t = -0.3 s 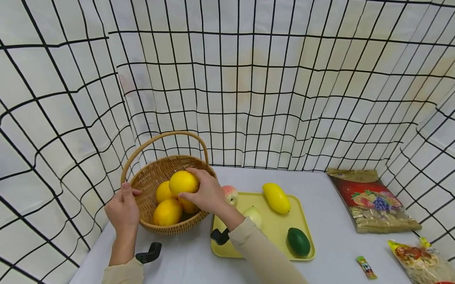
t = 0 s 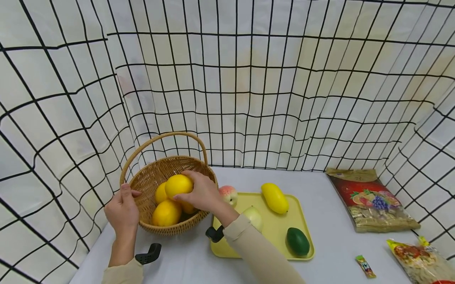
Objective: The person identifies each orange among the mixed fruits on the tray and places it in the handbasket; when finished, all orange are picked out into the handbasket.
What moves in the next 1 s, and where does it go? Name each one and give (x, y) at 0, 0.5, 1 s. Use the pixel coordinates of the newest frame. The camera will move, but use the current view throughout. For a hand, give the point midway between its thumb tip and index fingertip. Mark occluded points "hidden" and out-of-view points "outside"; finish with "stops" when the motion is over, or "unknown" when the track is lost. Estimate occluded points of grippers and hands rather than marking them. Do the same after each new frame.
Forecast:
right hand: (171, 183) (173, 183) (185, 189)

